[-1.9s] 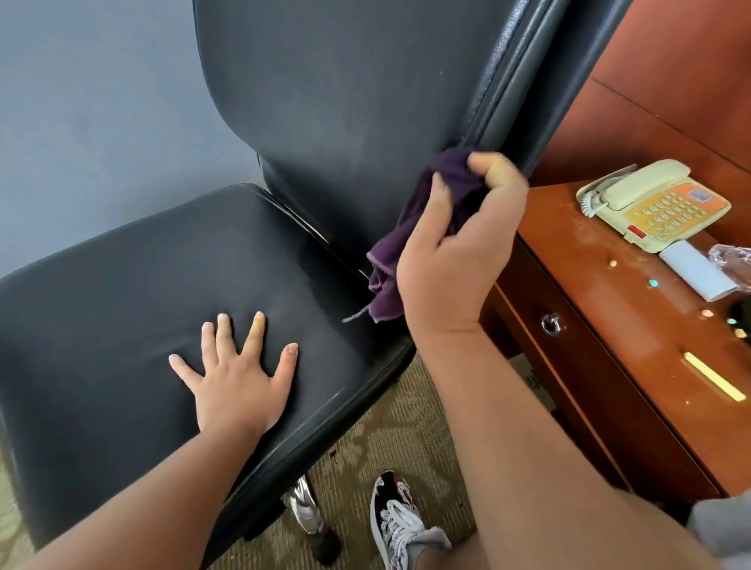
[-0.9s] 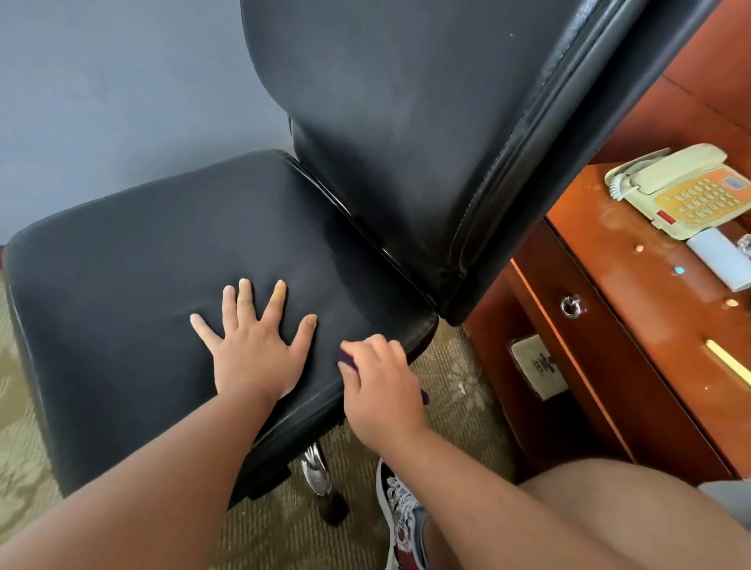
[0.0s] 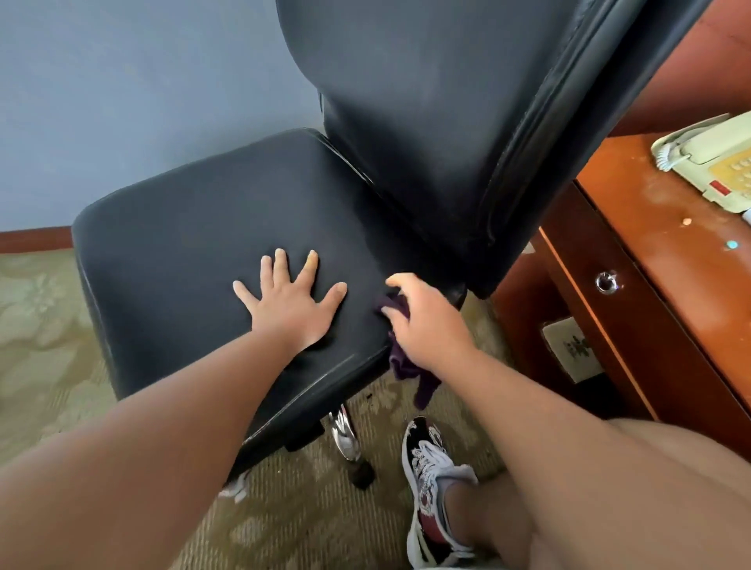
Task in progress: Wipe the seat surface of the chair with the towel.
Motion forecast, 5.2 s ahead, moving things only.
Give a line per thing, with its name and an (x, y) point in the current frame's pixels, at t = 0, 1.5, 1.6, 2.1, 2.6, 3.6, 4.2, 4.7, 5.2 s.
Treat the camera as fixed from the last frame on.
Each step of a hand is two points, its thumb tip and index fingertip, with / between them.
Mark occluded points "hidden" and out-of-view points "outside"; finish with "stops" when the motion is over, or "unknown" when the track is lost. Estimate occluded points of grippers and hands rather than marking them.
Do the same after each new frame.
purple towel: (407, 347) (405, 301) (389, 322) (415, 297) (395, 340) (365, 358) (410, 304) (402, 356) (418, 317)
black leather office chair: (352, 217) (316, 214) (317, 210) (309, 213) (303, 217) (295, 227) (295, 218) (286, 218) (280, 211)
left hand: (341, 282)/(312, 252) (272, 375)/(269, 315) (271, 377)/(269, 315) (273, 375)/(269, 317) (292, 373)/(279, 314) (319, 387)/(311, 334) (317, 389)/(311, 337) (334, 382)/(323, 333) (331, 387)/(322, 336)
right hand: (384, 306)/(385, 287) (342, 273)/(331, 275) (299, 302)/(289, 301) (414, 257)/(406, 248) (326, 339)/(300, 318) (349, 381)/(358, 339) (404, 274)/(411, 250) (399, 335)/(419, 312) (416, 280)/(422, 269)

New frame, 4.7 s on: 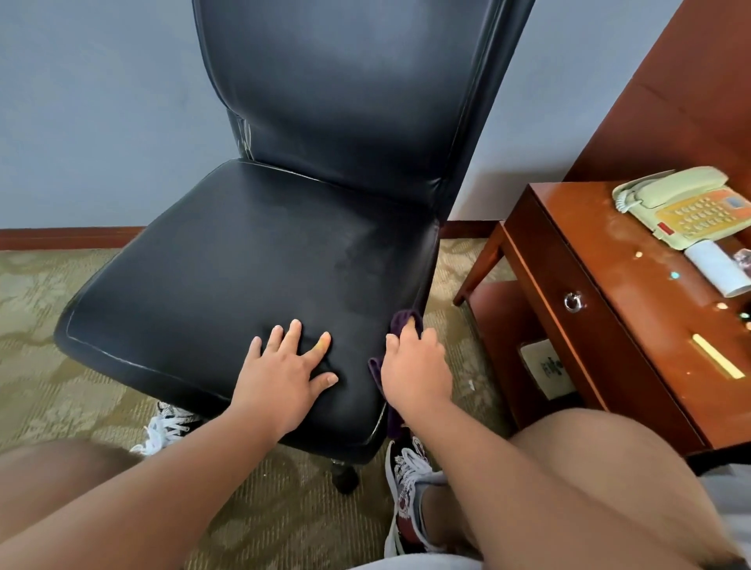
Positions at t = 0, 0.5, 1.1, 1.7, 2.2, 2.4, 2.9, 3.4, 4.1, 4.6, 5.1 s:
purple towel: (395, 353) (410, 321) (421, 290) (413, 404) (409, 348) (408, 355) (417, 359) (390, 361) (404, 350) (424, 360) (412, 345)
black leather office chair: (315, 221) (312, 218) (306, 217) (307, 219) (311, 220) (311, 221) (310, 222) (303, 221) (296, 218) (294, 216) (289, 215)
left hand: (336, 370)/(327, 328) (333, 372)/(326, 330) (352, 366)/(336, 338) (354, 365)/(342, 325) (342, 376)/(330, 321) (342, 376)/(330, 325) (342, 377)/(332, 324) (355, 369)/(343, 322) (349, 366)/(330, 312) (353, 365)/(332, 313) (355, 366)/(336, 314)
right hand: (394, 333)/(412, 316) (410, 288)/(416, 280) (425, 258)/(423, 262) (411, 360)/(409, 351) (407, 336)/(409, 314) (395, 364)/(407, 340) (412, 330)/(424, 318) (372, 354)/(384, 357) (375, 375)/(392, 334) (422, 387)/(419, 357) (411, 346)/(408, 329)

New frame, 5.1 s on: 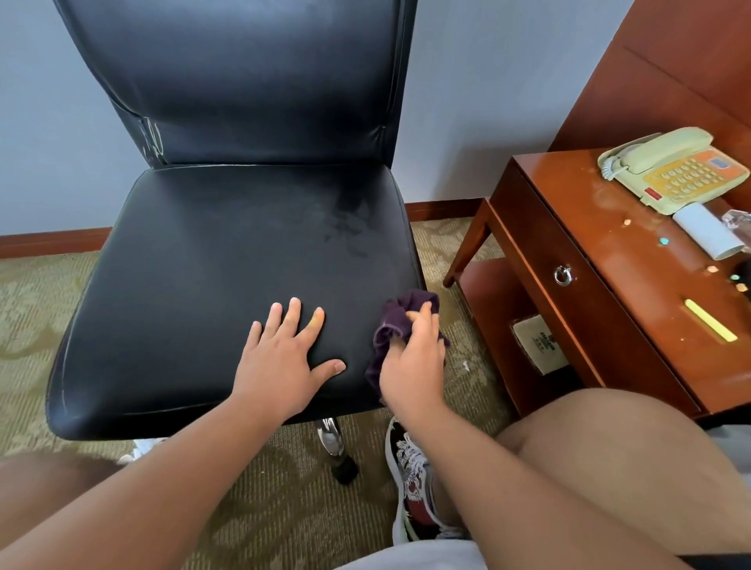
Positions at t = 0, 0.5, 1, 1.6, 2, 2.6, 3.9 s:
purple towel: (400, 331) (410, 341) (414, 315) (377, 324) (414, 292) (428, 303) (422, 313)
left hand: (341, 358)/(318, 305) (357, 346)/(329, 298) (358, 343)/(334, 296) (349, 343)/(335, 297) (359, 337)/(339, 297) (323, 321)/(316, 287) (260, 364)/(251, 315)
right hand: (398, 333)/(395, 315) (395, 374)/(399, 343) (408, 326)/(422, 286) (366, 352)/(362, 306) (412, 278)/(434, 253) (428, 305)/(443, 274) (418, 323)/(430, 289)

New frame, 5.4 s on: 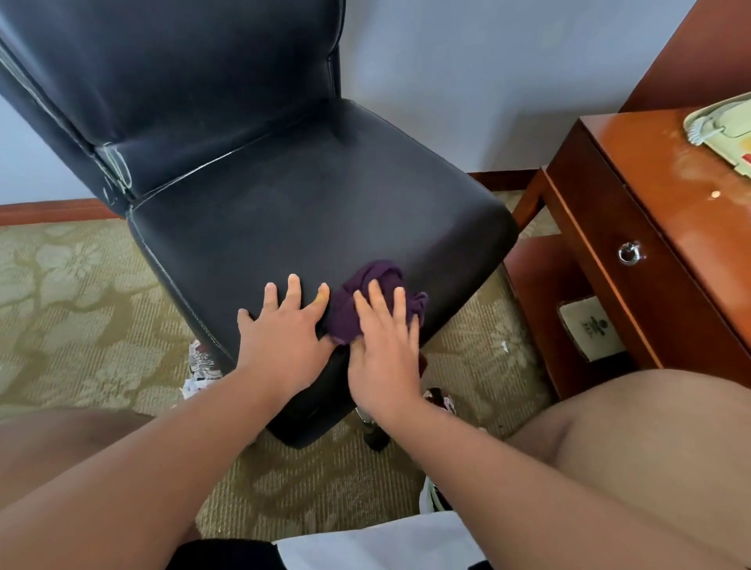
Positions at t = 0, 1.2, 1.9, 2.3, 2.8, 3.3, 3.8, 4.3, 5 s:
purple towel: (374, 302) (377, 362) (446, 261) (449, 300) (438, 292) (457, 264) (414, 297) (470, 321) (394, 317)
black leather office chair: (261, 182) (241, 177) (240, 198) (233, 205) stops
left hand: (341, 325)/(325, 281) (323, 407)/(353, 312) (369, 386)/(383, 305) (413, 352)/(417, 287) (354, 355)/(356, 274) (376, 345)/(370, 273) (377, 347)/(367, 271) (368, 348)/(356, 275) (358, 341)/(354, 278)
right hand: (359, 334)/(358, 287) (353, 390)/(377, 343) (434, 272)/(446, 245) (428, 315)/(442, 281) (404, 295)/(431, 263) (427, 254)/(455, 234) (377, 317)/(386, 272) (477, 299)/(489, 290) (372, 377)/(371, 310)

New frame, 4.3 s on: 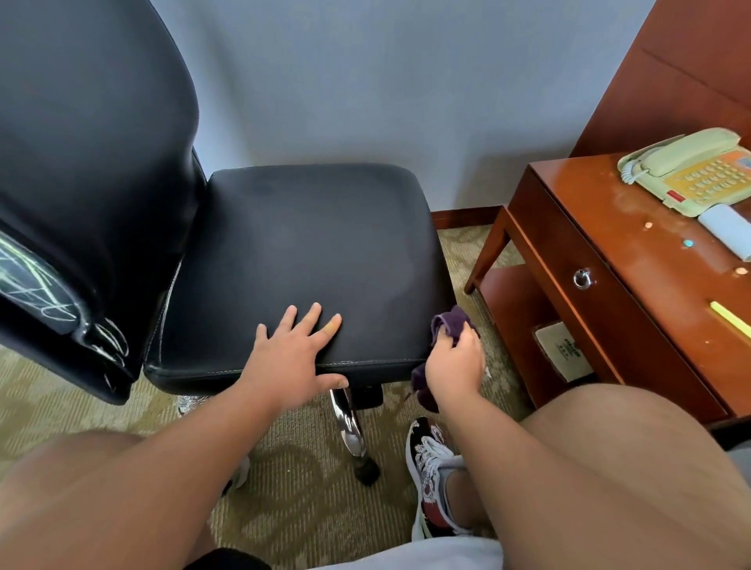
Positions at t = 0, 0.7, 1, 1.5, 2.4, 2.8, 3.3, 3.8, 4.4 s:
purple towel: (444, 347) (373, 347) (446, 349) (403, 347) (330, 352) (359, 351) (345, 349) (336, 355) (325, 356)
black leather office chair: (221, 256) (225, 255) (225, 256) (221, 253) (208, 265) stops
left hand: (350, 377)/(337, 310) (341, 371)/(335, 312) (351, 373)/(337, 310) (352, 372)/(338, 308) (285, 367)/(277, 311) (289, 373)/(275, 312) (282, 375)/(264, 318) (276, 377)/(259, 318) (272, 367)/(268, 316)
right hand: (448, 327)/(460, 318) (355, 405)/(351, 341) (435, 364)/(451, 327) (371, 376)/(385, 327) (320, 406)/(302, 345) (353, 387)/(342, 336) (318, 387)/(319, 336) (329, 386)/(311, 343) (303, 392)/(287, 349)

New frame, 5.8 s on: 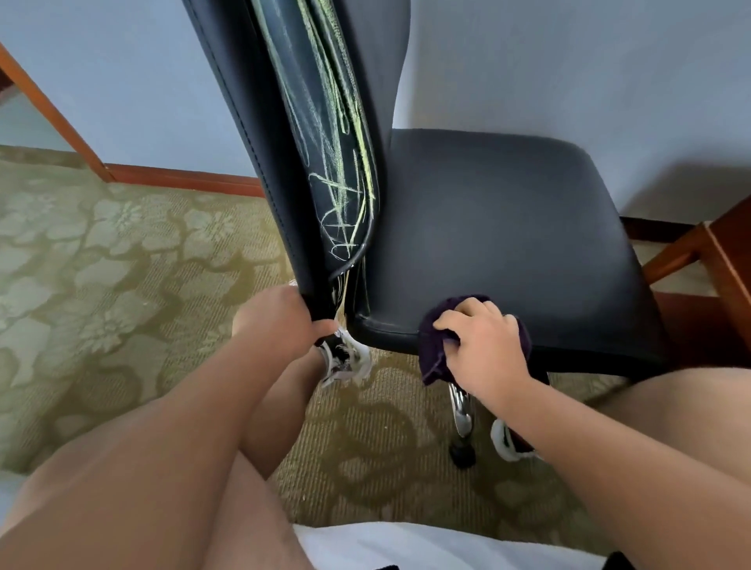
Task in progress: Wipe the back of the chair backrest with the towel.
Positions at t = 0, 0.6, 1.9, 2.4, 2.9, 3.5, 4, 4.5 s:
purple towel: (464, 336) (450, 342) (470, 344) (419, 297) (401, 294) (389, 291) (396, 281) (396, 286)
black leather office chair: (401, 221) (403, 218) (403, 223) (406, 218) (397, 211) (394, 207) (393, 207) (383, 204)
left hand: (336, 320)/(309, 317) (334, 327)/(312, 315) (334, 327)/(314, 316) (327, 321)/(309, 310) (318, 307)/(307, 295) (314, 305)/(304, 294) stops
right hand: (449, 337)/(436, 327) (449, 341)/(436, 330) (479, 341)/(467, 326) (379, 303)/(378, 281) (369, 296)/(351, 280) (355, 303)/(340, 291) (353, 258)/(348, 245) (356, 270)/(346, 252)

